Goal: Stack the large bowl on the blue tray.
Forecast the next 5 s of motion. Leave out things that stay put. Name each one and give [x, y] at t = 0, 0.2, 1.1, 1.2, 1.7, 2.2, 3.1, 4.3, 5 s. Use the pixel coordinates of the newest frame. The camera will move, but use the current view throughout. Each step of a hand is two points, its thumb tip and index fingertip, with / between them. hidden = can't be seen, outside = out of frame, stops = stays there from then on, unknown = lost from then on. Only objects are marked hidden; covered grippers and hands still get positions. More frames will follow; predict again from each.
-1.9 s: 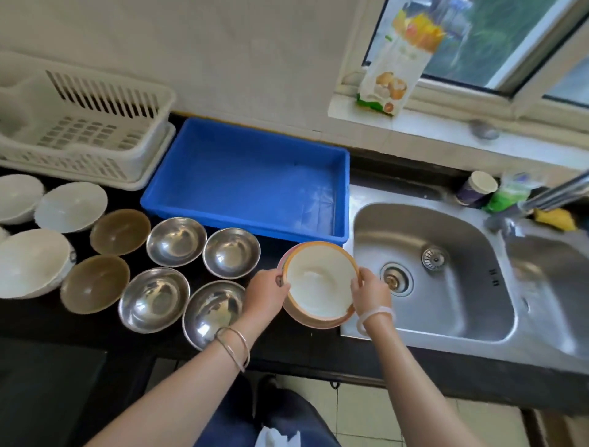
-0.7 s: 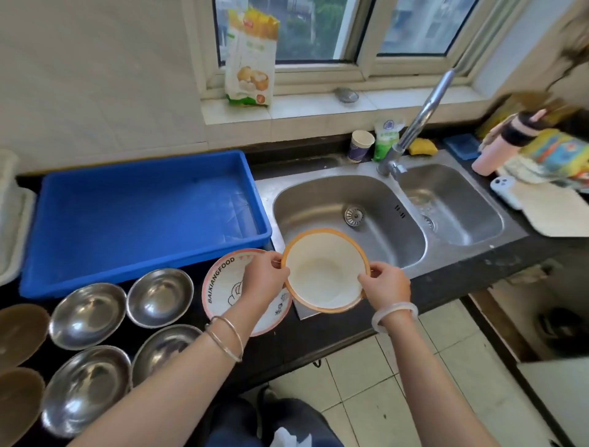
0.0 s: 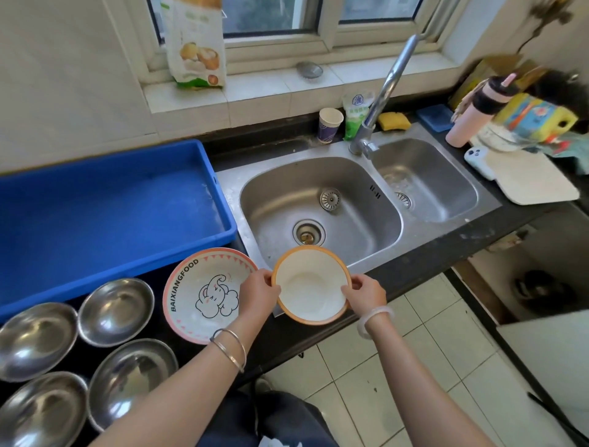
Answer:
pink-rimmed elephant-print bowl: [212, 295] [212, 295] [207, 296] [208, 296] [161, 263] [50, 224] [55, 234] [54, 218] [35, 219]
left hand: [277, 285]/[279, 279] [279, 284]/[275, 274] [172, 318]/[173, 299] [169, 320]/[170, 296] [109, 272]/[111, 271] [4, 257]/[5, 249] [17, 266]/[16, 258] [11, 248]/[3, 242] [211, 264]/[211, 251]
right hand: [342, 287]/[340, 284] [342, 283]/[341, 282] [243, 256]/[239, 261] [243, 256]/[239, 262] [212, 234]/[207, 230] [116, 215]/[116, 208] [88, 229]/[95, 226] [67, 218]/[78, 215] [251, 239]/[246, 232]

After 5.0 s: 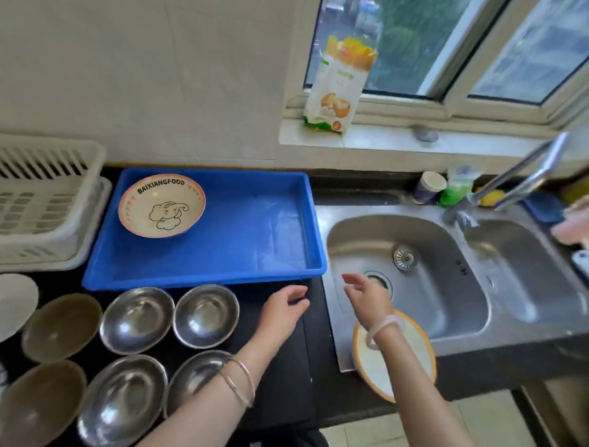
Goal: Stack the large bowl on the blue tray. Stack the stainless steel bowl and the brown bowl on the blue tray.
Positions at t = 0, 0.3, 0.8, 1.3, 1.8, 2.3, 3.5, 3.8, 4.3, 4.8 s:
orange-rimmed cream bowl: [395, 356] [392, 355] [381, 327] [262, 233] [170, 194] [163, 200] stops
stainless steel bowl: [206, 316] [206, 316] [206, 316] [206, 316] [206, 316] [206, 316] [206, 316] [210, 316] [223, 306] [243, 326]
stainless steel bowl: [195, 381] [195, 381] [195, 381] [195, 381] [195, 381] [195, 381] [195, 381] [215, 395] [229, 369] [233, 352]
left hand: [307, 302]/[306, 288] [371, 349]/[363, 323] [351, 323]/[345, 300] [227, 246]/[225, 232] [137, 207]/[129, 194] [134, 214]/[127, 206] [183, 359]/[179, 346] [188, 370]/[191, 352] [203, 347]/[201, 345] [205, 332]/[205, 324]
right hand: [347, 288]/[341, 279] [424, 348]/[423, 328] [415, 325]/[411, 320] [298, 231]/[297, 227] [209, 192]/[200, 190] [199, 193]/[190, 194] [243, 295]/[244, 298] [238, 311]/[236, 315] [255, 303]/[251, 311] [273, 314]/[272, 320]

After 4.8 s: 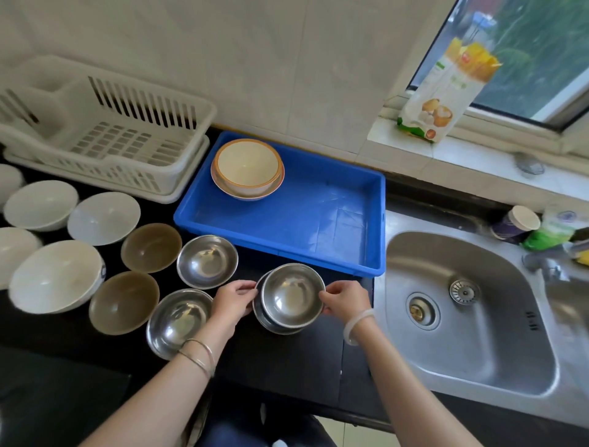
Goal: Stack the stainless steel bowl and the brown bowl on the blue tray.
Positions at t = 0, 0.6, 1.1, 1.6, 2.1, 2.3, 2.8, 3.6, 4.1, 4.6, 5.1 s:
stainless steel bowl: [293, 295] [288, 300] [293, 269] [306, 207] [304, 200] [304, 199] [307, 179] stops
stainless steel bowl: [274, 317] [277, 328] [291, 302] [303, 234] [301, 225] [301, 224] [305, 203] [310, 197] stops
stainless steel bowl: [207, 262] [207, 262] [207, 262] [207, 262] [207, 262] [207, 262] [207, 262] [207, 262] [207, 262] [212, 263] [200, 301]
stainless steel bowl: [179, 323] [179, 323] [179, 323] [179, 323] [179, 323] [179, 323] [179, 323] [179, 323] [179, 323] [184, 323] [204, 332]
left hand: [256, 290]/[257, 284] [259, 299]/[256, 287] [263, 264]/[264, 256] [282, 199]/[283, 198] [283, 201]/[283, 201] [284, 205]/[285, 205] [291, 188]/[292, 189] [285, 196]/[283, 196] [209, 278]/[209, 269] [157, 342]/[145, 336] [160, 322]/[171, 318]
right hand: [321, 294]/[319, 300] [313, 300]/[317, 294] [319, 268]/[317, 268] [327, 208]/[325, 212] [324, 207]/[321, 209] [322, 211]/[319, 210] [324, 192]/[323, 192] [325, 194]/[318, 196] [244, 263]/[243, 261] [240, 269]/[231, 268] [232, 287]/[226, 293]

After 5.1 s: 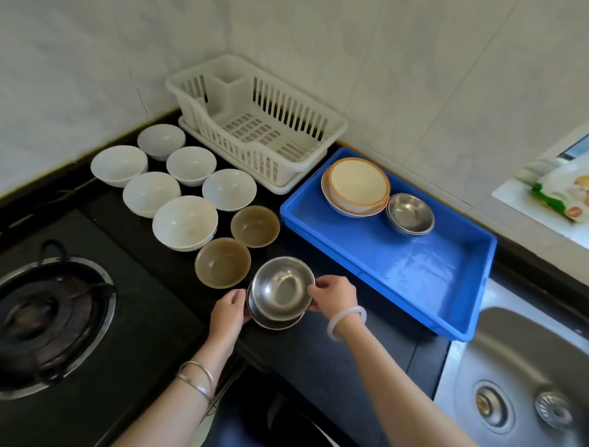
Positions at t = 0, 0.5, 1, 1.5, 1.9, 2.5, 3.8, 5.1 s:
stainless steel bowl: [283, 288] [282, 297] [312, 267] [418, 215] [422, 204] [415, 209] stops
stainless steel bowl: [272, 317] [279, 324] [305, 293] hidden hidden hidden hidden hidden
brown bowl: [255, 227] [255, 227] [255, 227] [255, 227] [255, 227] [255, 227] [256, 225] [227, 264]
brown bowl: [223, 263] [223, 263] [223, 263] [223, 263] [223, 263] [223, 263] [227, 265] [231, 293]
left hand: [243, 291]/[252, 292] [255, 294]/[255, 285] [285, 255]/[292, 250] [395, 204]/[398, 204] [400, 198]/[400, 202] [407, 212]/[394, 207] [212, 277]/[211, 256] [201, 272]/[199, 264]
right hand: [312, 288]/[307, 290] [310, 296]/[310, 292] [335, 275]/[334, 266] [437, 229]/[436, 223] [443, 216]/[437, 218] [438, 217]/[430, 218] [271, 235]/[273, 237] [249, 259]/[253, 246]

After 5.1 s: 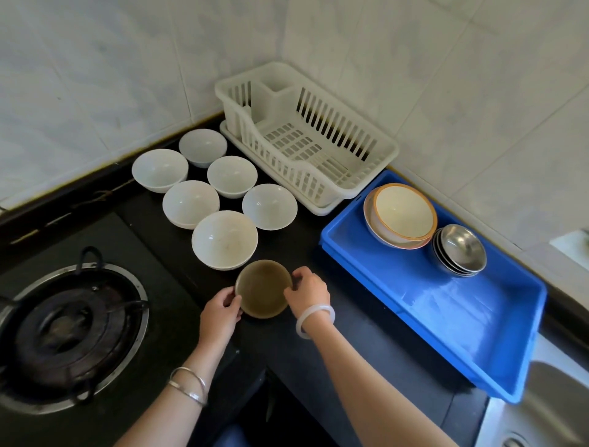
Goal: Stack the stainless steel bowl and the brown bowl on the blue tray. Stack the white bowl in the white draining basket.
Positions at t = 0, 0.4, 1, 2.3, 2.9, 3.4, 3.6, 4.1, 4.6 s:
brown bowl: [264, 288] [274, 285] [448, 271] [499, 285] stops
left hand: [237, 294]/[233, 284] [248, 285]/[246, 273] [429, 266]/[427, 260] [485, 289]/[480, 281] [479, 293]/[470, 285] [377, 263]/[377, 255] [292, 255]/[289, 243] [215, 261]/[182, 241] [208, 258]/[192, 246]
right hand: [287, 287]/[292, 272] [296, 290]/[295, 276] [462, 295]/[462, 286] [505, 307]/[502, 305] [513, 313]/[500, 311] [402, 273]/[392, 273] [333, 249]/[324, 254] [284, 224]/[283, 228] [294, 216]/[289, 213]

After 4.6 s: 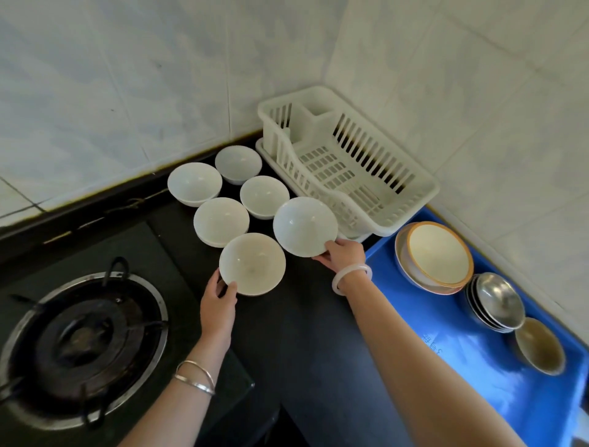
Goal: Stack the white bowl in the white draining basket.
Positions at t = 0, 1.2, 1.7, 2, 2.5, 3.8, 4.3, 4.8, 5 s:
white bowl: [305, 227] [255, 263] [267, 243] [308, 176] [338, 142] stops
white bowl with patterned outside: [252, 264] [255, 292] [269, 272] [309, 204] [337, 162] [332, 161] stops
left hand: [234, 282]/[218, 266] [225, 271]/[219, 259] [237, 245]/[233, 232] [278, 173]/[275, 166] [318, 142]/[319, 137] [315, 141]/[318, 143] [297, 144]/[297, 140] [211, 219]/[198, 198] [199, 230]/[187, 213]
right hand: [325, 248]/[322, 244] [278, 267]/[280, 259] [294, 246]/[293, 237] [336, 182]/[335, 177] [358, 148]/[356, 149] [359, 145]/[350, 159] [339, 147]/[329, 152] [282, 202]/[282, 213] [281, 209]/[279, 212]

